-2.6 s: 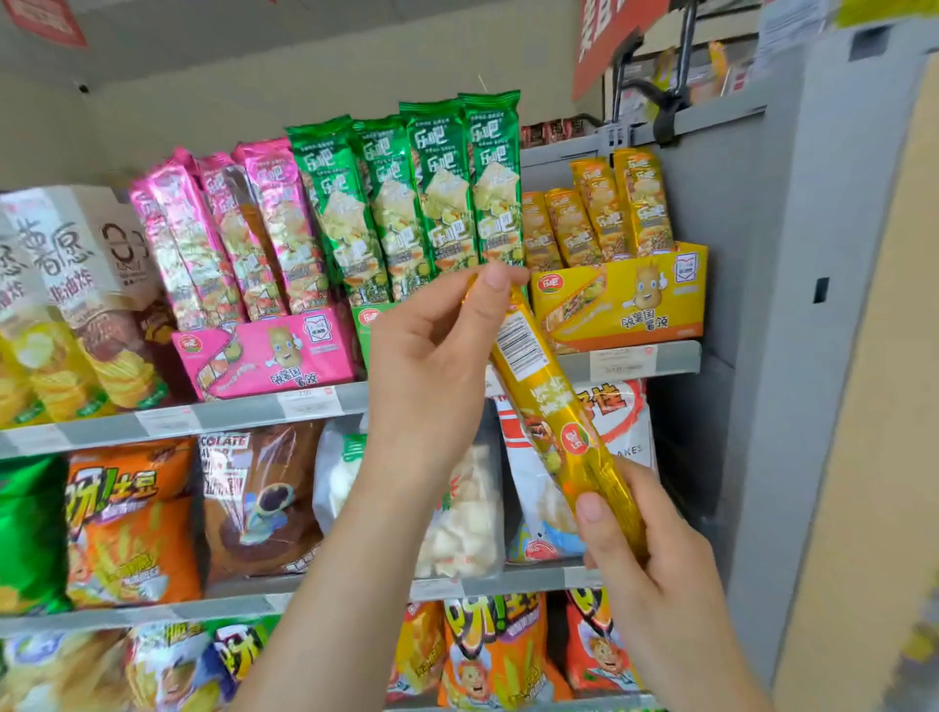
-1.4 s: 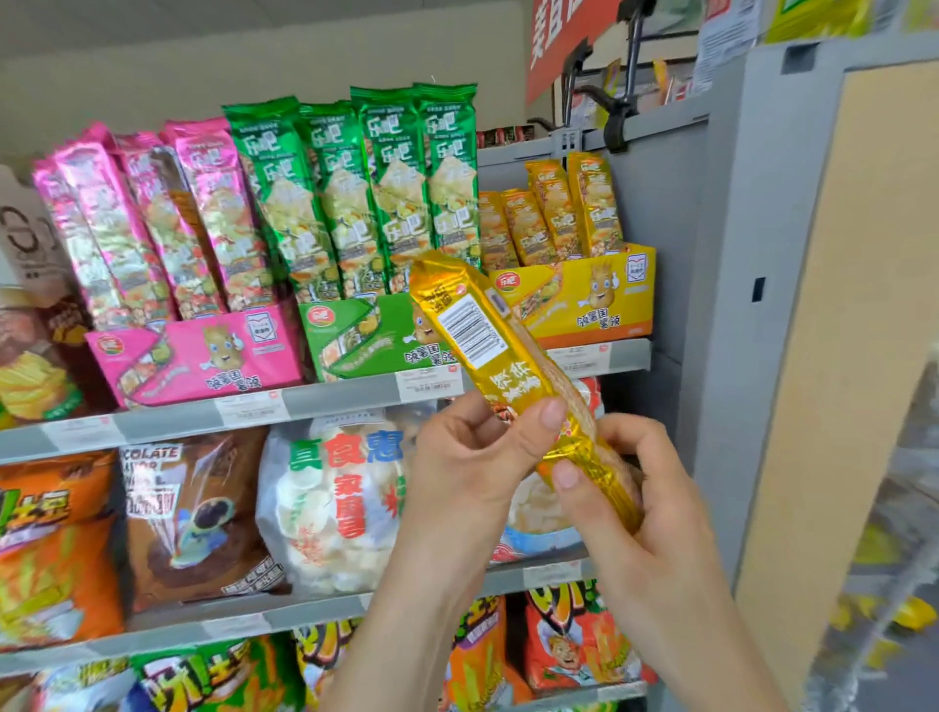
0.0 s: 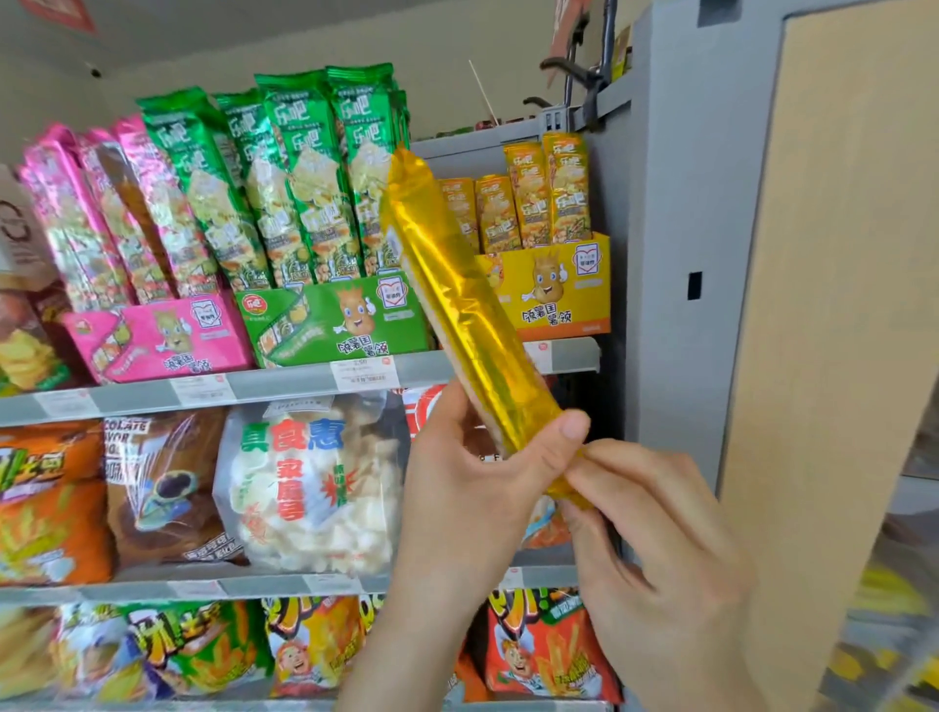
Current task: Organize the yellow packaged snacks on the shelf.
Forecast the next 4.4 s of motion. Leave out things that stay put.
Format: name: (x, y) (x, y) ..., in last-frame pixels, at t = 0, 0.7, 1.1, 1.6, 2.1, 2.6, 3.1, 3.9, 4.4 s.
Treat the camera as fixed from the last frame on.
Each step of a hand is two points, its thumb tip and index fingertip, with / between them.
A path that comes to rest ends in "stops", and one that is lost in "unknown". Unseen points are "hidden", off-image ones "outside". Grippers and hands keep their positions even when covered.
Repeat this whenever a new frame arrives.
yellow snack pack: (477, 326) (482, 340) (500, 334) outside (501, 205) (497, 212) hidden hidden hidden
yellow snack pack: hidden hidden hidden hidden hidden hidden (486, 126) (328, 297) (240, 457)
left hand: (588, 409)/(547, 405) (517, 382)/(534, 372) (530, 363)/(493, 323) (508, 46)/(480, 11) (496, 216)/(486, 219) (493, 202)/(490, 215) (480, 118)/(457, 64) (329, 272)/(287, 202) (163, 345)/(128, 409)
right hand: (576, 474)/(565, 450) (502, 502)/(564, 463) (543, 474)/(535, 479) (529, 295)/(539, 229) (480, 271)/(502, 241) (494, 294)/(530, 249) (484, 263)/(511, 258) (372, 373)/(359, 316) (271, 528)/(294, 449)

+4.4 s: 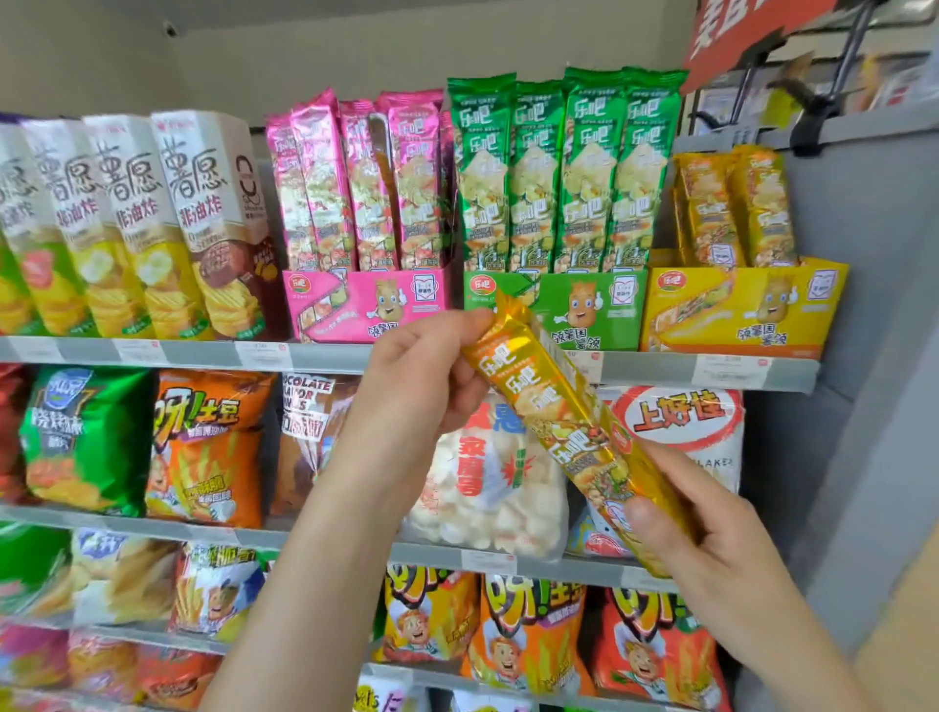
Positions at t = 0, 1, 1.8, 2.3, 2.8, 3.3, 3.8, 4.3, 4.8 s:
yellow snack pack: (580, 433) (535, 474) (530, 434) (474, 421) (502, 395) (495, 377) (667, 270) outside (741, 118)
left hand: (484, 317)/(462, 373) (425, 348)/(462, 355) (579, 456)/(566, 443) (488, 410)/(503, 414) (574, 471)/(557, 462) (540, 471)/(552, 433) (716, 332)/(690, 287) (840, 67)/outside (702, 173)/(714, 47)
right hand: (641, 505)/(614, 432) (600, 536)/(575, 464) (593, 500)/(577, 467) (562, 571)/(552, 522) (575, 530)/(588, 523) (556, 557)/(587, 484) (644, 474)/(722, 464) (752, 299)/(780, 236) (709, 303)/(730, 276)

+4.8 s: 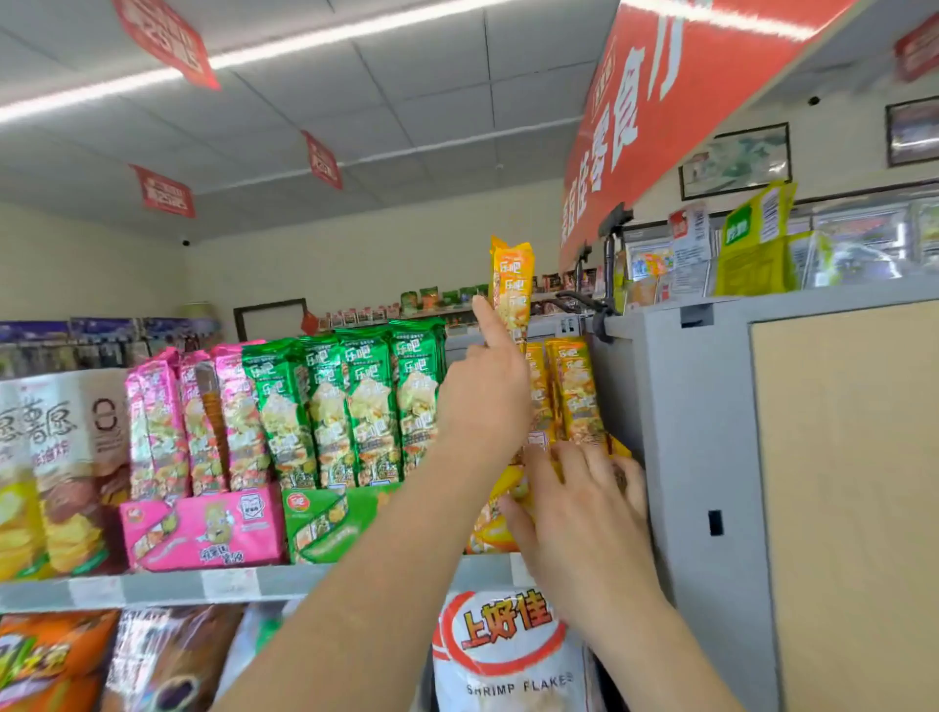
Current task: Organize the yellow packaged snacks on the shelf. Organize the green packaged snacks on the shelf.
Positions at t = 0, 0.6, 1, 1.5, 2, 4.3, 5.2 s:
yellow snack pack: (511, 335) (506, 403) (501, 421) (488, 428) stops
green snack pack: (420, 421) (420, 421) (420, 421) (425, 418) (435, 418) (288, 670) (259, 680)
left hand: (496, 376)/(470, 290) (502, 417)/(497, 395) (511, 424)/(521, 379) (414, 347)/(408, 308) (356, 365)/(399, 293) (199, 531)/(222, 560) (192, 594)/(230, 591)
right hand: (508, 500)/(533, 467) (506, 494)/(536, 473) (518, 494)/(545, 487) (500, 474)/(531, 475) (399, 418)/(431, 387) outside/(255, 665) outside

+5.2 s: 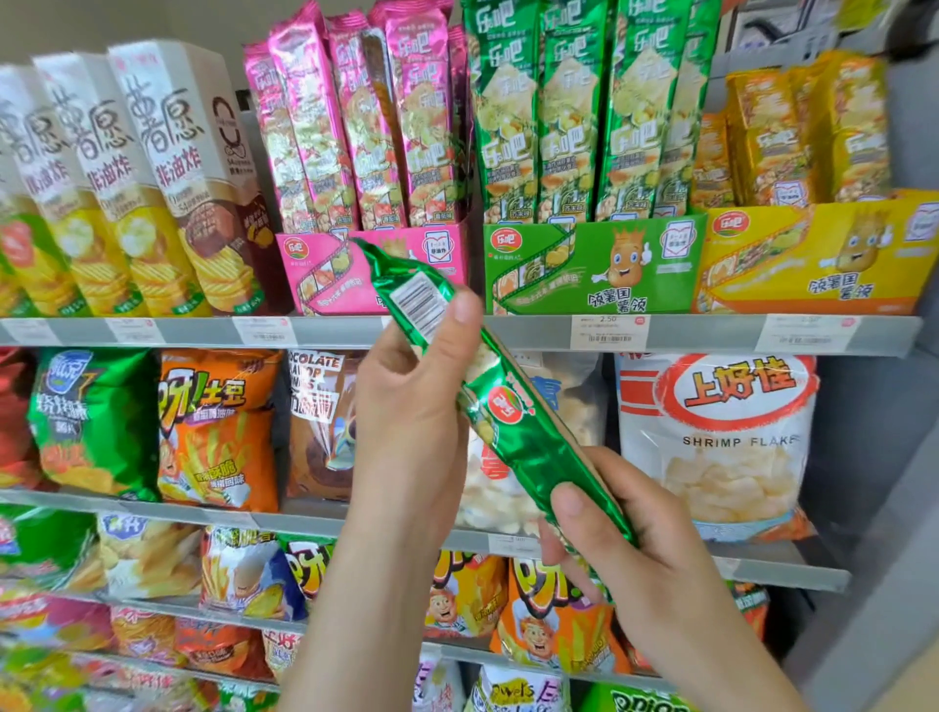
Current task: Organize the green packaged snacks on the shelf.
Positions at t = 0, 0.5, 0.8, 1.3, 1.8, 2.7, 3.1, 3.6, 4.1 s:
green snack pack: (499, 411) (469, 383) (412, 388) (420, 387) (407, 404) (582, 365) (835, 219) outside outside
left hand: (481, 302)/(487, 316) (520, 400)/(516, 385) (426, 364)/(460, 360) (502, 442)/(506, 428) (473, 463)/(470, 433) (543, 500)/(518, 467) (693, 479)/(642, 404) (798, 278)/(745, 261) (666, 83)/outside
right hand: (559, 503)/(522, 483) (528, 489)/(516, 464) (516, 538)/(513, 469) (542, 498)/(543, 452) (491, 553)/(479, 519) (599, 226)/(703, 165) outside outside outside

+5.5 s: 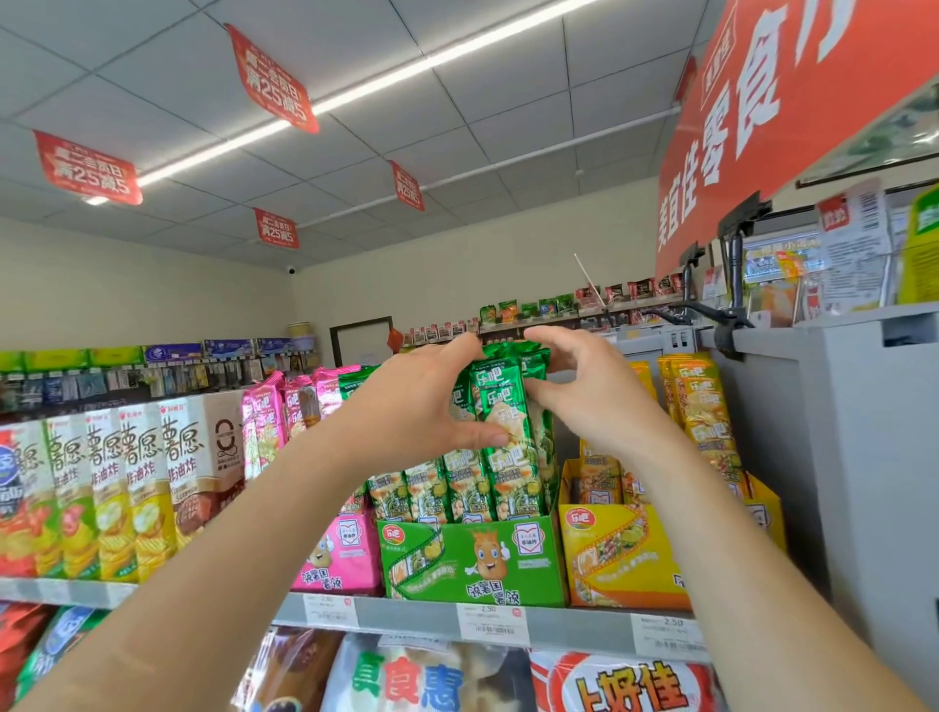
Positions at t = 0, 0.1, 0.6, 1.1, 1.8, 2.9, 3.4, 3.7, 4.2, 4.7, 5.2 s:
green snack pack: (536, 429) (535, 429) (554, 305) (629, 520) (624, 703) outside (569, 666) (522, 641) (513, 595) (474, 599) (508, 633)
left hand: (512, 442)/(483, 360) (512, 442)/(485, 356) (509, 437)/(484, 358) (498, 361)/(512, 339) (500, 494)/(536, 523) (501, 512)/(489, 459) (654, 702)/(614, 667) (530, 614)/(520, 572) (597, 645)/(573, 618) (532, 699)/(524, 619) (543, 618)/(514, 568)
right hand: (514, 376)/(513, 333) (508, 378)/(503, 361) (580, 226)/(592, 181) (609, 379)/(623, 329) outside/(580, 630) outside outside outside outside/(635, 697) outside outside

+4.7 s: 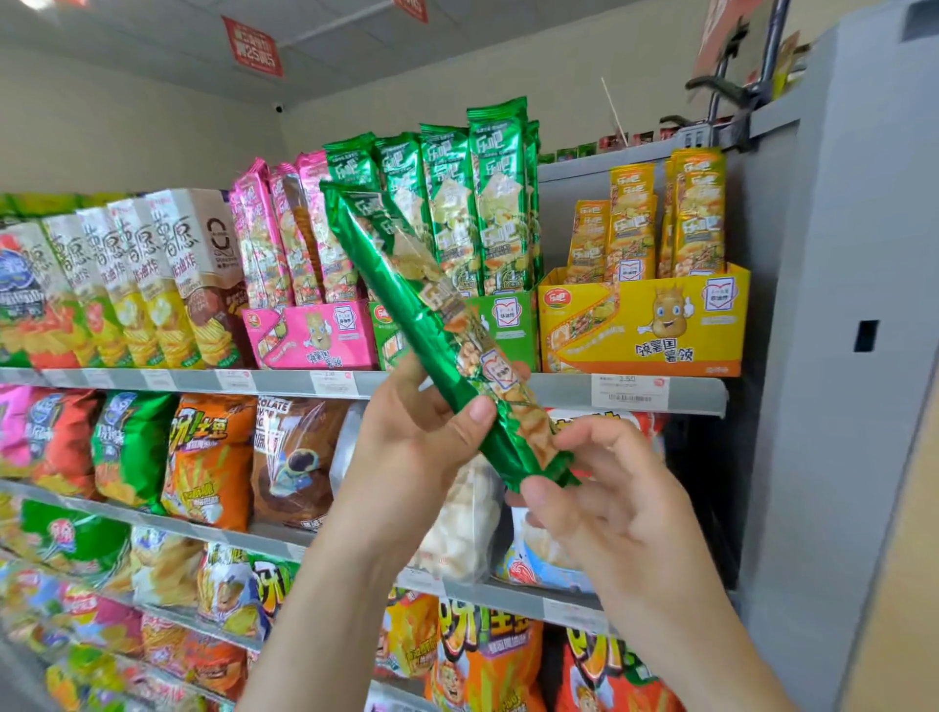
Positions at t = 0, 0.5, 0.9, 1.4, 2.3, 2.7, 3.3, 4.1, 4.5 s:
green snack pack: (448, 338) (477, 366) (450, 271) (516, 181) (612, 35) (526, 141) (523, 221) hidden hidden
green snack pack: hidden hidden hidden hidden hidden hidden hidden (503, 213) (551, 40)
left hand: (491, 403)/(491, 354) (504, 339)/(487, 322) (419, 149)/(427, 166) outside/(492, 21) (535, 157)/(498, 143) (503, 174)/(491, 148) (513, 169)/(505, 110) (477, 157)/(478, 144) (488, 153)/(480, 117)
right hand: (528, 495)/(548, 453) (527, 483)/(556, 473) (525, 470)/(542, 419) (528, 269)/(539, 198) (600, 43)/(608, 28) (509, 146)/(534, 111) (534, 230)/(501, 212) (485, 165)/(484, 139) outside

